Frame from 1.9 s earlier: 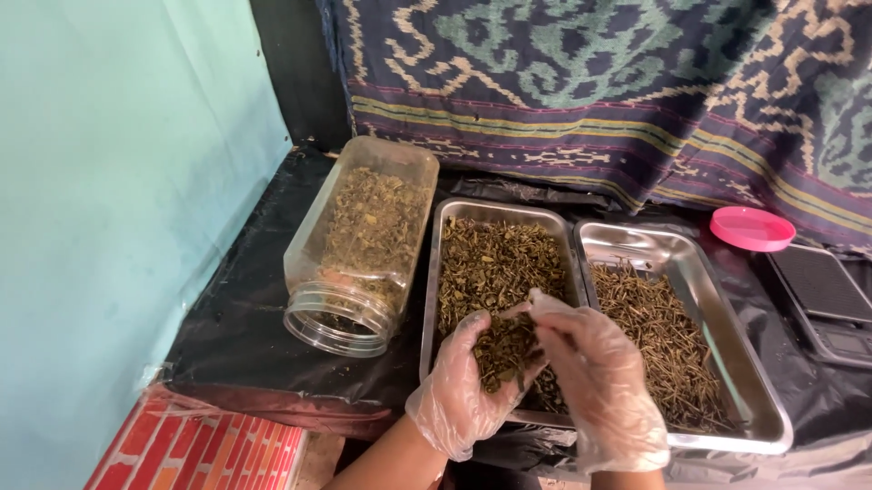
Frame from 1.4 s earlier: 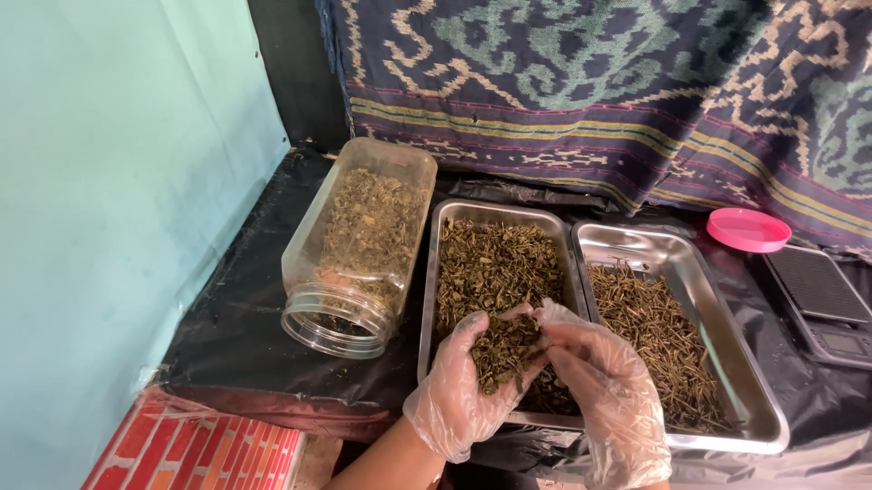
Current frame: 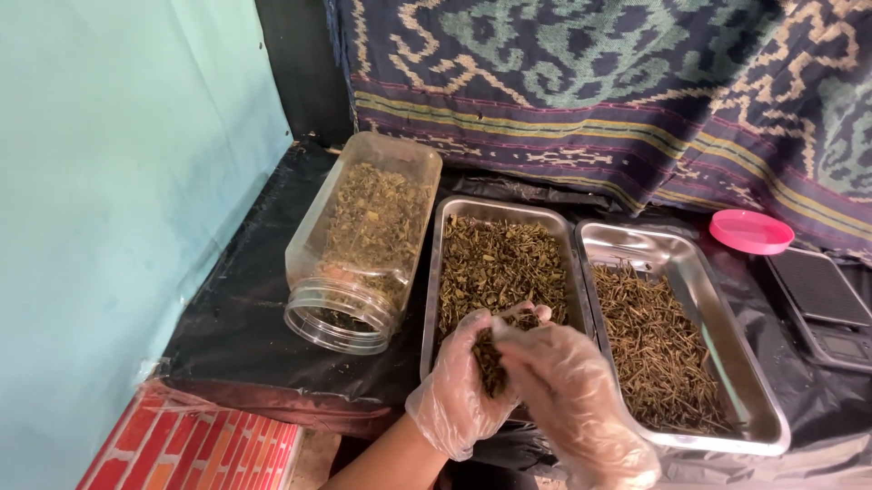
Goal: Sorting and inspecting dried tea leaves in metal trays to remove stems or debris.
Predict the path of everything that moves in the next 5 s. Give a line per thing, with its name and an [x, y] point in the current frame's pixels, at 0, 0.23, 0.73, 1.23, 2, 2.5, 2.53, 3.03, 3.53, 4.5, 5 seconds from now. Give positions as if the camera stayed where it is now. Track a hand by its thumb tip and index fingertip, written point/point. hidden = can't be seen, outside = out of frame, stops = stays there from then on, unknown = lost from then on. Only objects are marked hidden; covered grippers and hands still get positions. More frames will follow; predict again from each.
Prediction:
left hand: [487, 315]/[536, 329] [500, 335]/[527, 318] [486, 316]/[528, 308] [491, 312]/[530, 308] [484, 312]/[526, 306] [519, 361]/[507, 314] [518, 356]/[518, 316] [489, 310]/[518, 314] [495, 317]/[542, 311] [518, 356]/[522, 321] [497, 318]/[536, 311]
right hand: [504, 359]/[495, 334] [524, 354]/[519, 331] [525, 351]/[525, 348] [617, 323]/[624, 302] [507, 353]/[506, 332] [516, 352]/[516, 320] [513, 354]/[510, 320] [541, 335]/[531, 319] [658, 365]/[674, 339] [518, 344]/[506, 322] [606, 337]/[616, 319]

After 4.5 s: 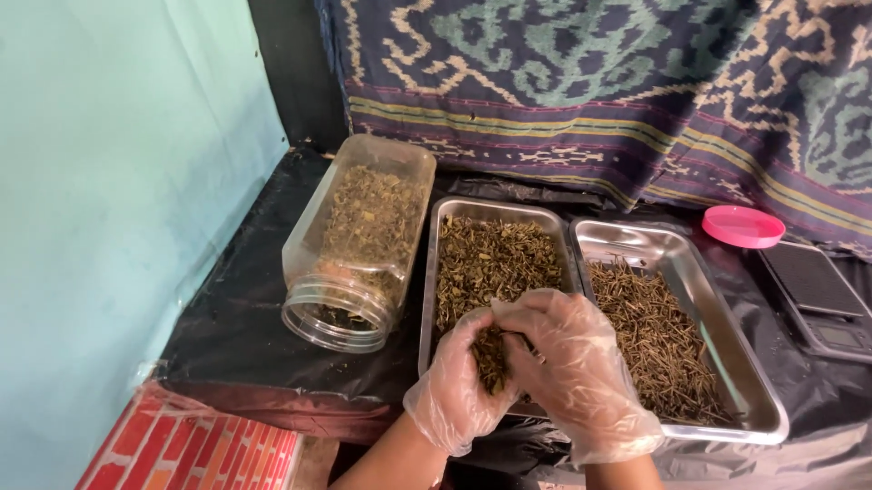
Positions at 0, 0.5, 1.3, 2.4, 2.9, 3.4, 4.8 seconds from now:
left hand: [511, 348]/[514, 314] [489, 311]/[527, 303] [485, 313]/[513, 308] [499, 334]/[521, 300] [516, 361]/[512, 302] [479, 309]/[524, 301] [478, 307]/[520, 301]
right hand: [510, 336]/[497, 314] [593, 324]/[603, 306] [493, 333]/[493, 317] [532, 345]/[528, 324] [522, 351]/[520, 334] [499, 351]/[490, 324] [626, 330]/[629, 322]

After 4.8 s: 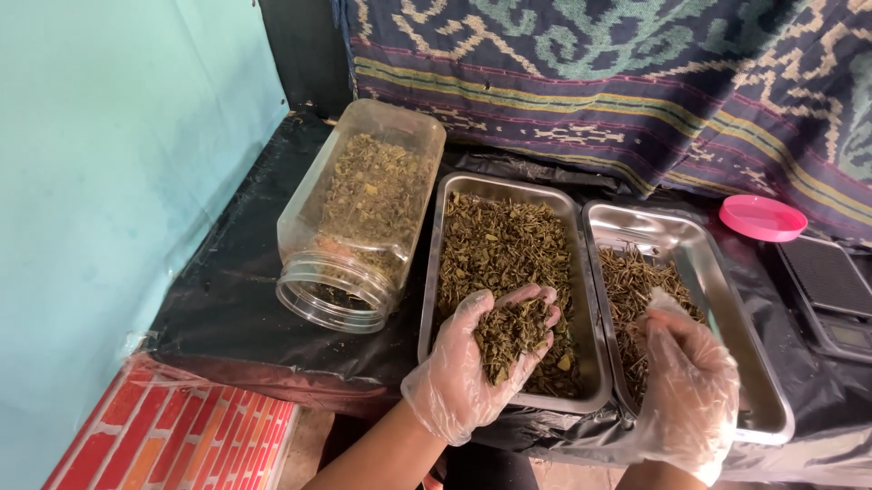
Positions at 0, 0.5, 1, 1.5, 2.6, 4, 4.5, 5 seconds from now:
left hand: [489, 294]/[534, 290] [494, 305]/[536, 291] [486, 294]/[535, 294] [490, 294]/[529, 290] [509, 324]/[534, 293] [491, 302]/[531, 293] [485, 299]/[508, 304] [488, 298]/[534, 304]
right hand: [646, 327]/[650, 319] [518, 369]/[511, 340] [520, 346]/[516, 329] [625, 325]/[611, 294] [543, 352]/[540, 335] [582, 338]/[593, 309] [534, 333]/[533, 319] [597, 325]/[600, 320]

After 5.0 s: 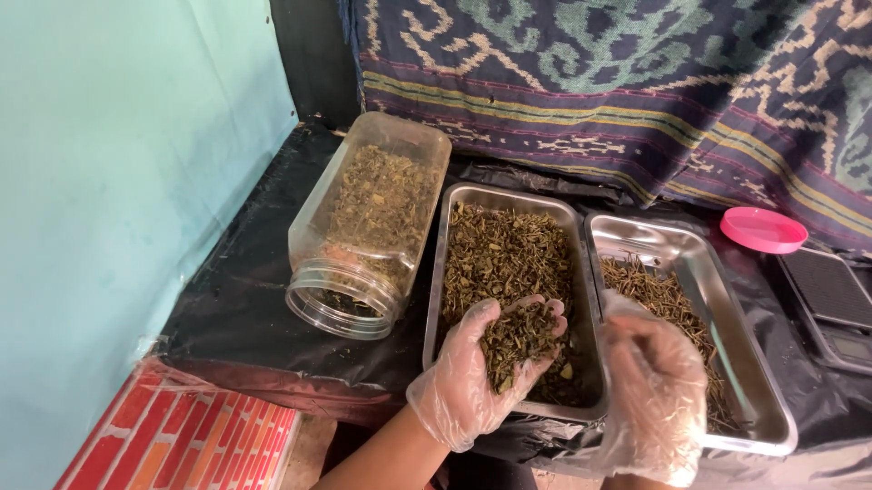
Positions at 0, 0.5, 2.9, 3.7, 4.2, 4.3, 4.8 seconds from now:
handful of dried tea leaves: [516, 340] [510, 341] [505, 342] [513, 340] [497, 346] stops
left hand: [494, 304]/[539, 310] [494, 312]/[503, 316] [510, 351]/[491, 316] [494, 308]/[534, 300] stops
right hand: [600, 330]/[603, 326] [524, 373]/[523, 352] [515, 355]/[518, 376] [639, 353]/[646, 331] [509, 368]/[500, 333] [510, 362]/[504, 346] [511, 360]/[509, 340]

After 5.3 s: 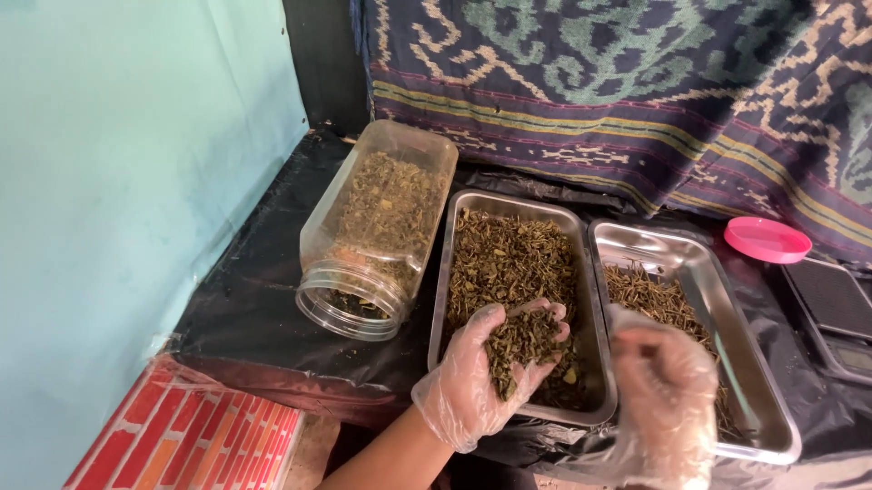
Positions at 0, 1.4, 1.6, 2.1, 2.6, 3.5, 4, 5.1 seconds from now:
handful of dried tea leaves: [520, 346] [511, 348] [509, 350] [510, 353] [515, 347] [520, 316] [544, 323] [544, 337]
left hand: [506, 308]/[544, 304] [504, 311]/[525, 314] [504, 315]/[529, 317] [526, 353]/[529, 323] [511, 314]/[547, 306] [507, 295]/[531, 270] [552, 274]/[576, 266] [585, 246]/[591, 249]
right hand: [605, 347]/[613, 338] [543, 337]/[537, 309] [544, 345]/[534, 333] [527, 348]/[532, 335] [557, 338]/[550, 335] [594, 311]/[555, 282] [555, 303]/[540, 284] [502, 327]/[551, 305]

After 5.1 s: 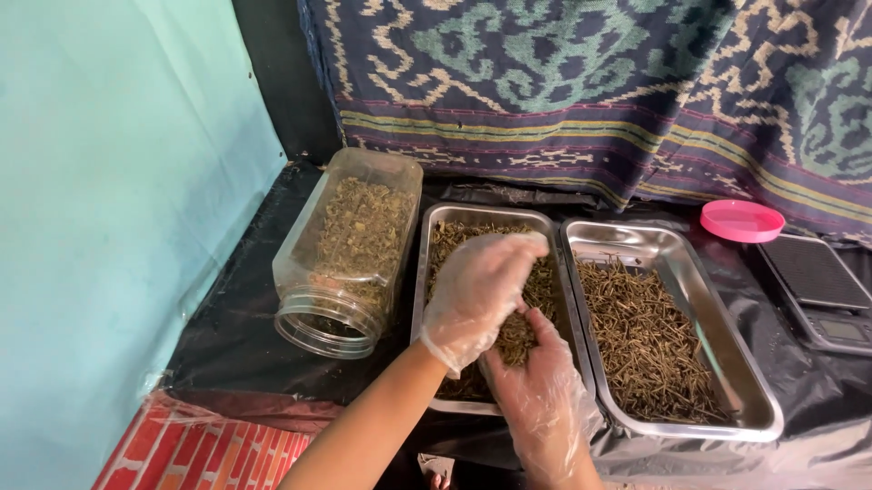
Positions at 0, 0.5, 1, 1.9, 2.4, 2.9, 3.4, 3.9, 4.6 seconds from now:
handful of dried tea leaves: [514, 338] [520, 330] [498, 342] [479, 344] [478, 352] [486, 348] [491, 345] [490, 345] [482, 349]
left hand: [531, 248]/[546, 249] [475, 298]/[520, 284] [476, 310]/[504, 302] [456, 314]/[494, 296] [467, 315]/[505, 308] stops
right hand: [471, 331]/[521, 306] [563, 288]/[540, 304] [527, 292]/[487, 291] [506, 345]/[496, 337] [483, 360]/[480, 342] [510, 346]/[508, 345] [547, 331]/[542, 330] [560, 329]/[564, 322] [508, 378]/[501, 348]

